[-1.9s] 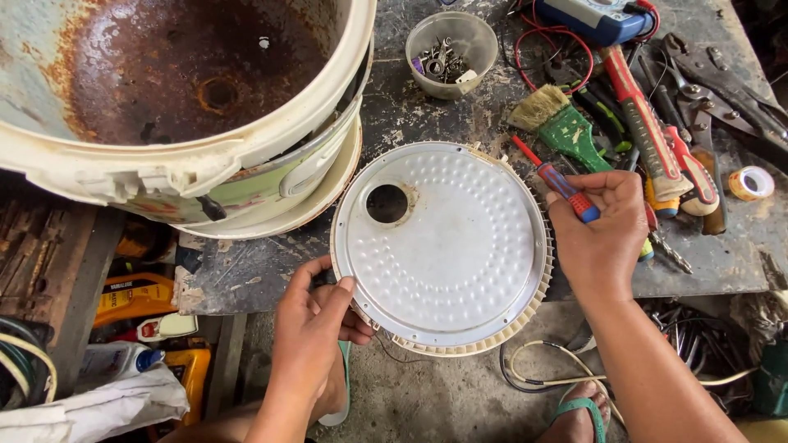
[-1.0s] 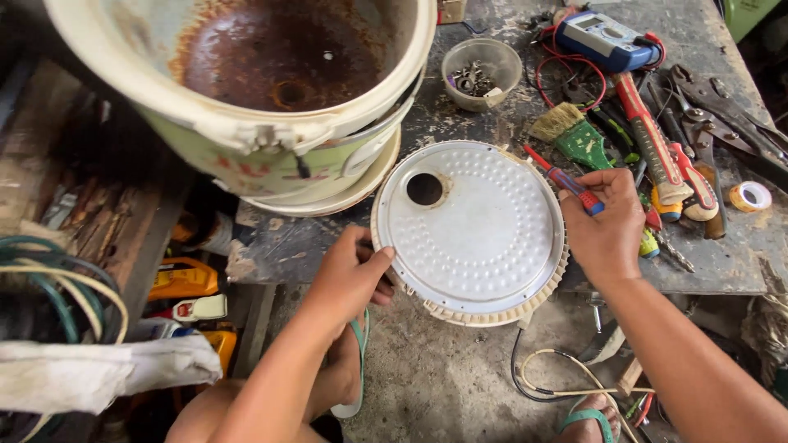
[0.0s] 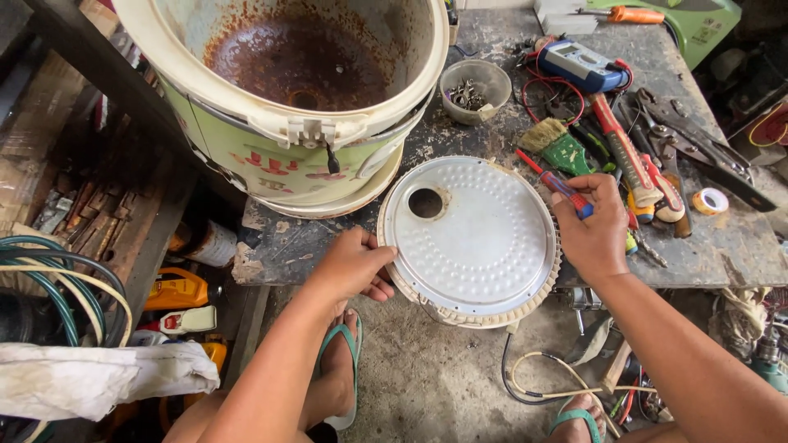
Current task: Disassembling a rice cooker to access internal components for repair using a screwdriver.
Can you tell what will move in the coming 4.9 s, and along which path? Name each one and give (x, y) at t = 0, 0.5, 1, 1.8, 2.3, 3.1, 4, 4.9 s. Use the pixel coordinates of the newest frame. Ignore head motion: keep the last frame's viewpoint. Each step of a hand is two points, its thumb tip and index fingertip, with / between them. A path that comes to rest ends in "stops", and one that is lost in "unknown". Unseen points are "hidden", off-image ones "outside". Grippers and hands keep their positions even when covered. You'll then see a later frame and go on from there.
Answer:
round dimpled metal inner lid with cream rim: (468, 240) (470, 232) (510, 227) (506, 224) stops
red and blue screwdriver: (557, 185) (634, 187) (665, 204) (610, 257) (551, 260) (519, 254) (494, 260) (486, 266)
left hand: (395, 252)/(382, 252) (413, 276)/(402, 281) (504, 326)/(485, 316) (456, 281)/(463, 299) (463, 285)/(470, 301) stops
right hand: (562, 197)/(576, 185) (631, 205)/(660, 187) (660, 225)/(700, 203) (635, 248)/(654, 216) (556, 263)/(584, 215) (511, 267)/(521, 213) (490, 258)/(509, 257) (475, 264)/(502, 256)

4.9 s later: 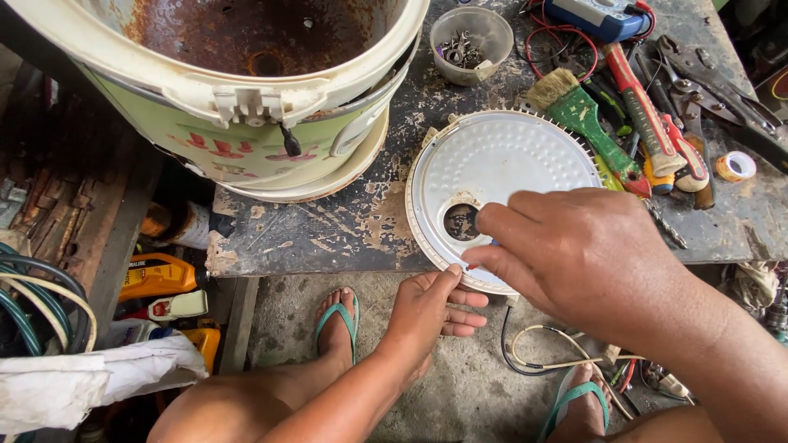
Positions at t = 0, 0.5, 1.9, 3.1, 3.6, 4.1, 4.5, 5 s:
red and blue screwdriver: (485, 256) (488, 253) (498, 247) (491, 245) (488, 254) (490, 250) (500, 247) (507, 245)
left hand: (457, 264)/(471, 280) (457, 264)/(470, 285) (457, 267)/(460, 303) (453, 207)/(432, 149) (498, 248)/(505, 173) (492, 226)/(504, 173) stops
right hand: (472, 254)/(503, 243) (480, 259)/(498, 250) (477, 255)/(511, 243) (473, 255)/(485, 243) (521, 274)/(498, 259) (479, 258)/(515, 237) (482, 260)/(512, 238) (481, 255)/(520, 232)

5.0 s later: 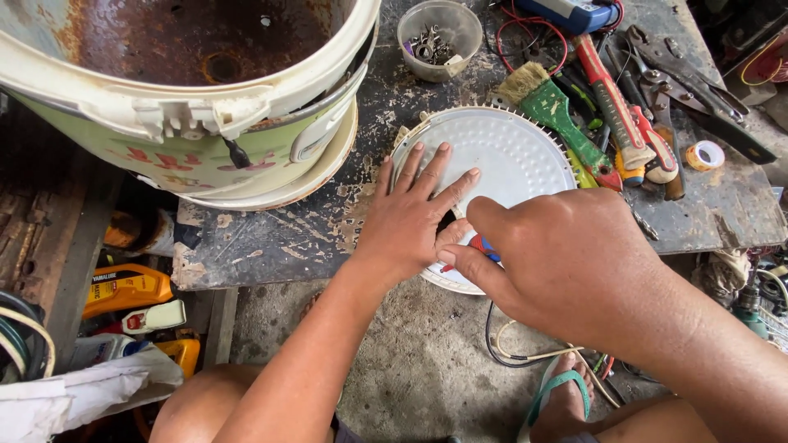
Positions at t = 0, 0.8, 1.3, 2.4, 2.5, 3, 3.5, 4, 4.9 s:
red and blue screwdriver: (480, 249) (479, 244) (471, 248) (716, 134) (752, 143) (769, 170) (711, 173) (694, 174) (697, 177)
left hand: (464, 224)/(475, 171) (468, 223)/(474, 171) (462, 226)/(472, 171) (468, 219)/(468, 175) (469, 223)/(469, 184) (502, 278)/(493, 213) (506, 281)/(497, 215) (503, 302)/(496, 236) (456, 290)/(503, 260)
right hand: (454, 260)/(493, 234) (450, 258)/(493, 220) (453, 261)/(485, 241) (704, 139)/(739, 125) (743, 154)/outside (761, 189)/outside (707, 191)/(733, 184) (692, 197)/(707, 177) (690, 204)/(724, 168)

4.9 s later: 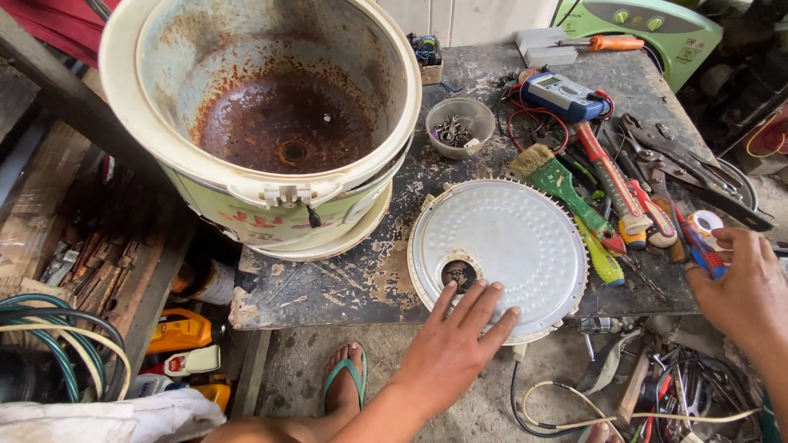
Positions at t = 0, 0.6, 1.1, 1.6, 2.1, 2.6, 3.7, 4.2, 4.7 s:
round dimpled metal inner lid with cream rim: (497, 261) (501, 257) (494, 257) (486, 261) (481, 259) (498, 228) (514, 157) (525, 157) (516, 169)
beige rubber gasket ring: hidden hidden hidden hidden hidden (507, 289) (515, 239) (532, 251) (541, 262)
left hand: (472, 338)/(513, 311) (487, 338)/(508, 301) (473, 337)/(496, 302) (474, 343)/(494, 299) (452, 338)/(475, 281) (484, 282)/(498, 231) (458, 187)/(453, 153) (445, 179)/(446, 153) (423, 185)/(430, 167)
right hand: (692, 267)/(720, 234) (692, 278)/(714, 240) (692, 278)/(714, 240) (573, 226)/(585, 178) (442, 210)/(424, 138) (605, 246)/(613, 202) (553, 256)/(557, 222) (559, 261)/(564, 225) (562, 268)/(568, 232)

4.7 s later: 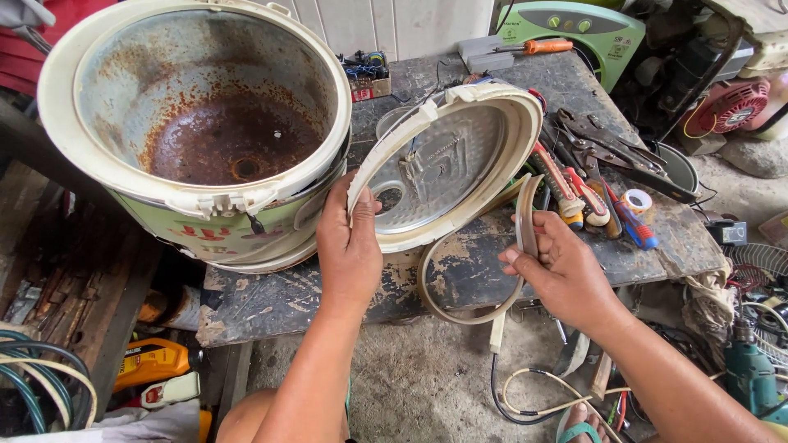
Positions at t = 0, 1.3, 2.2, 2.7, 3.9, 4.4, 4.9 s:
round dimpled metal inner lid with cream rim: (445, 167) (444, 177) (441, 159) (463, 190) (447, 235) (437, 237) (433, 235)
beige rubber gasket ring: (480, 251) (501, 257) (478, 262) (478, 274) (474, 316) (479, 299) (465, 313)
left hand: (360, 190)/(368, 173) (355, 198)/(371, 199) (358, 204)/(364, 177) (404, 227)/(407, 194) (428, 317)/(462, 299) (424, 327)/(425, 331) (425, 322)/(420, 326)
right hand: (507, 257)/(510, 222) (526, 254)/(534, 211) (530, 252)/(525, 246) (528, 266)/(521, 255) (488, 263)/(482, 246) (521, 271)/(527, 242) (637, 231)/(653, 231)

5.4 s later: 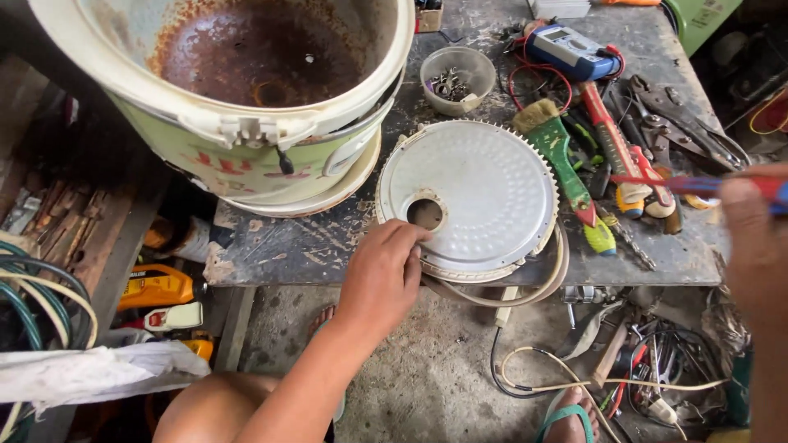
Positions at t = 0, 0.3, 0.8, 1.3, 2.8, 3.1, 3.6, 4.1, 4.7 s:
red and blue screwdriver: (708, 187) (501, 232) (440, 209) (424, 212) (400, 224) (399, 223) (416, 224) (411, 224) (421, 226)
left hand: (414, 257)/(430, 242) (406, 255)/(429, 243) (422, 254)/(427, 255) (422, 251)/(428, 248) (427, 253)/(425, 252) (436, 250)/(419, 255) (442, 252)/(431, 230) (434, 249)/(426, 243) (430, 259)/(413, 260)
right hand: (709, 181)/(717, 175) (503, 231)/(530, 192) (431, 221)/(446, 173) (422, 225)/(429, 171) (427, 228)/(410, 201) (427, 227)/(405, 198) (418, 233)/(407, 193) (416, 238)/(408, 191) (410, 238)/(415, 188)

